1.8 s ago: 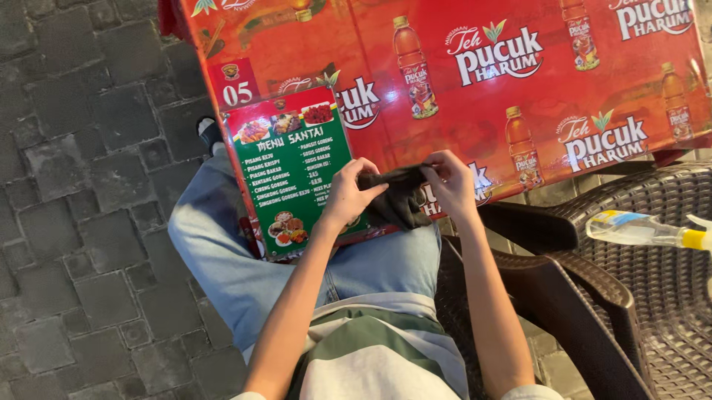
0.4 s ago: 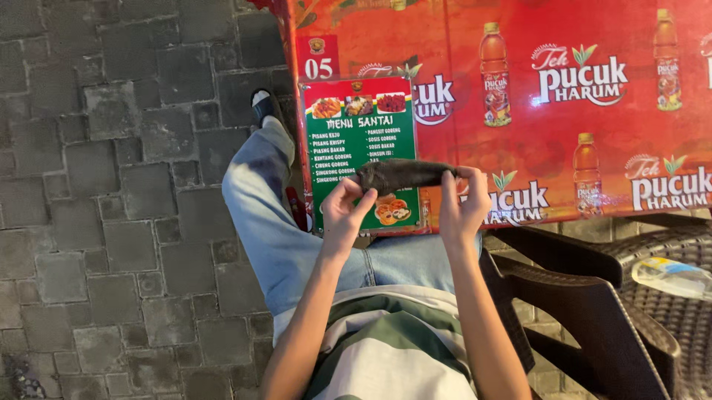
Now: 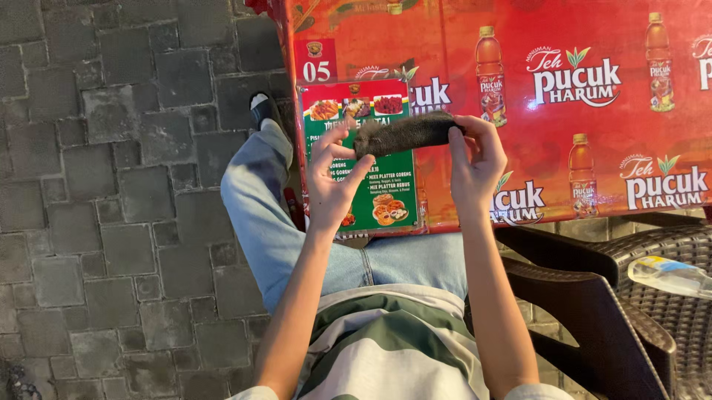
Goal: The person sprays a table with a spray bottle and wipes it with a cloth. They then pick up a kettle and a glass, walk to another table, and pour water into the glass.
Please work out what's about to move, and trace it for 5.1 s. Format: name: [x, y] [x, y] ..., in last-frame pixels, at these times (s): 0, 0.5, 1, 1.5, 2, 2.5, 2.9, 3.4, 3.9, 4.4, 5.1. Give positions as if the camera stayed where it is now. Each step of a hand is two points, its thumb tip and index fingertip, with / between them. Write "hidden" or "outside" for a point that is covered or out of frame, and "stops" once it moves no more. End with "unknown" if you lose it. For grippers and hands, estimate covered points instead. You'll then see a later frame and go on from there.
dark cleaning cloth: [405, 133] [397, 168] [410, 171] [407, 171] [405, 168] [405, 182] [421, 178] [446, 191] [465, 207] [516, 175] [486, 150]
left hand: [370, 160]/[354, 161] [375, 191]/[369, 184] [393, 168]/[385, 158] [380, 150]/[380, 141] [382, 187]/[367, 181] [382, 214]/[370, 209] [382, 189]/[381, 189] [419, 208]/[418, 207] [420, 204]/[420, 205] [412, 191]/[412, 192] [389, 187]/[391, 189]
right hand: [454, 135]/[458, 126] [409, 175]/[409, 158] [425, 179]/[435, 167] [439, 180]/[447, 167] [430, 185]/[441, 182] [440, 201]/[448, 187] [386, 200]/[379, 169] [406, 206]/[410, 172] [429, 205]/[454, 175] [487, 174]/[503, 140] [456, 145]/[472, 113]

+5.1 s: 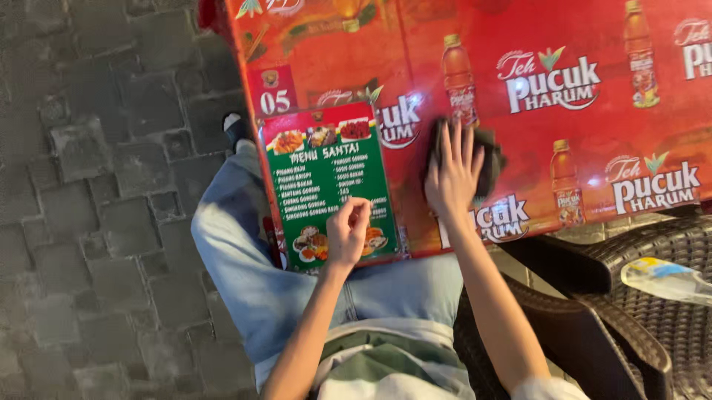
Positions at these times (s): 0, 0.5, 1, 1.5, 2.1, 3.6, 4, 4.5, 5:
dark cleaning cloth: [464, 158] [422, 205] [392, 149] [360, 162] [356, 185] [331, 113] [354, 171] [318, 106] [288, 42]
left hand: [367, 205]/[369, 207] [336, 207]/[341, 208] [339, 208]/[342, 209] [301, 208]/[304, 207] [271, 215]/[277, 194] [264, 219]/[276, 181] [266, 194]/[280, 162] [266, 111]/[275, 92] [269, 80]/[259, 55]
right hand: [433, 153]/[445, 121] [396, 230]/[388, 200] [380, 162]/[383, 130] [336, 196]/[327, 158] [352, 221]/[330, 195] [309, 140]/[295, 109] [337, 203]/[320, 176] [301, 149]/[286, 118] [281, 86]/[257, 58]

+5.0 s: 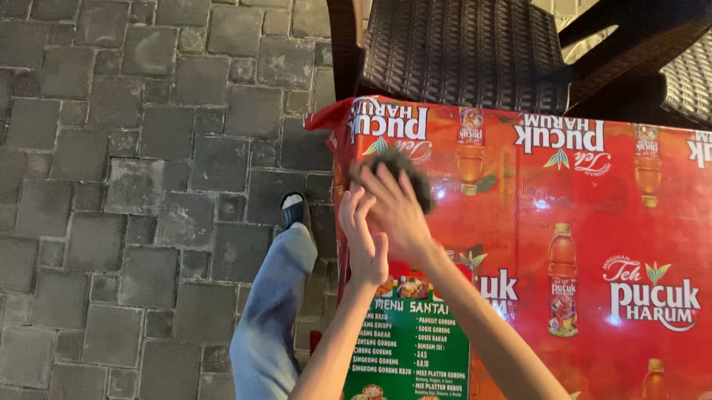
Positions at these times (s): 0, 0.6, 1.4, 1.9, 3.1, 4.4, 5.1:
dark cleaning cloth: [393, 182] [396, 141] [457, 225] [492, 239] [485, 154] [514, 306] [518, 376]
left hand: [383, 235]/[372, 198] [400, 241]/[376, 194] [405, 251]/[389, 212] [485, 264]/[478, 237] [494, 273]/[478, 238] [495, 270]/[490, 246] [488, 372]/[485, 372]
right hand: [372, 217]/[359, 188] [365, 171]/[360, 137] [431, 255]/[426, 223] [454, 266]/[458, 232] [453, 185]/[453, 149] [478, 332]/[490, 286] [480, 397]/[498, 356]

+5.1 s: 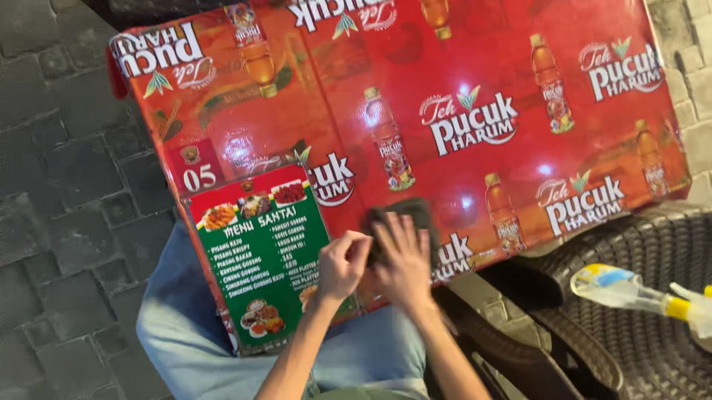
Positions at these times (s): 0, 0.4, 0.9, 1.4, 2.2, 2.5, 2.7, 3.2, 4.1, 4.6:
dark cleaning cloth: [400, 231] [390, 209] [415, 201] [418, 188] [330, 191] [332, 259] [299, 219] [296, 270] [256, 227] [277, 284]
left hand: [362, 238]/[363, 239] [369, 257]/[361, 260] [348, 277]/[348, 278] [306, 284]/[310, 280] [318, 277]/[313, 278] [281, 284]/[283, 279] [281, 287]/[286, 282] [249, 312]/[251, 282] [216, 328]/[220, 280] [214, 311]/[235, 274]
right hand: [377, 262]/[379, 222] [369, 238]/[361, 200] [394, 219]/[396, 180] [396, 197]/[402, 159] [306, 213]/[295, 188] [327, 307]/[300, 284] [292, 247]/[269, 231] [291, 306]/[259, 292] [260, 255]/[222, 235] [279, 320]/[240, 304]

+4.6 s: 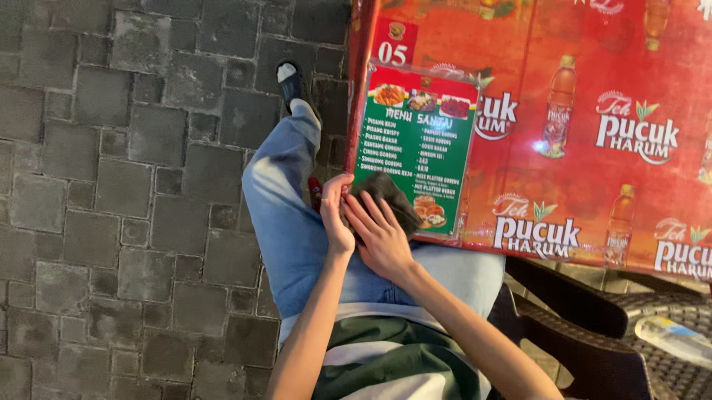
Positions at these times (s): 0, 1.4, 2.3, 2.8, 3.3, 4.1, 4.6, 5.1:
dark cleaning cloth: [383, 204] [443, 213] [445, 145] [446, 90] [396, 73] [407, 32] [426, 60] [463, 60]
left hand: [325, 197]/[348, 178] [400, 207]/[405, 197] [374, 168]/[383, 166] [379, 134]/[382, 133] [390, 128]/[388, 113] [394, 94]/[394, 83] [406, 82]/[405, 71] [420, 89]/[413, 61]
right hand: [362, 238]/[346, 203] [420, 237]/[428, 197] [416, 159]/[433, 120] [421, 112]/[431, 70] [373, 105]/[371, 60] [382, 65]/[382, 17] [397, 101]/[402, 52] [424, 71]/[451, 35]

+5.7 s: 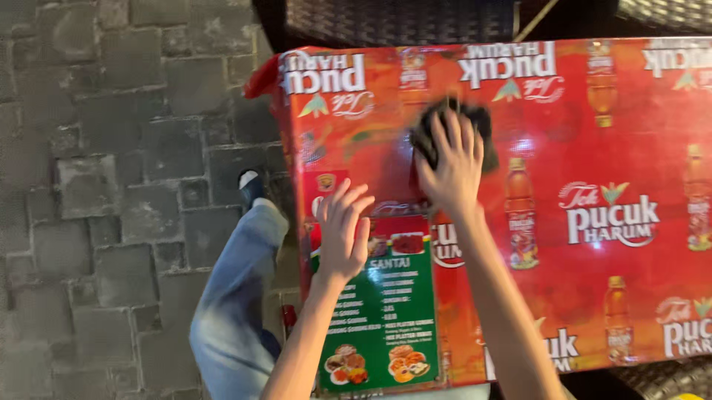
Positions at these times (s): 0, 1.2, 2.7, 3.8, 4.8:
dark cleaning cloth: [453, 136] [508, 231] [487, 302] [419, 224] [376, 250]
left hand: [370, 219]/[372, 198] [432, 286]/[436, 271] [397, 337]/[405, 336] [373, 330]/[370, 316] [325, 343]/[328, 315]
right hand: [417, 153]/[435, 116] [471, 238]/[492, 208] [466, 303]/[472, 279] [388, 237]/[397, 204] [357, 277]/[341, 251]

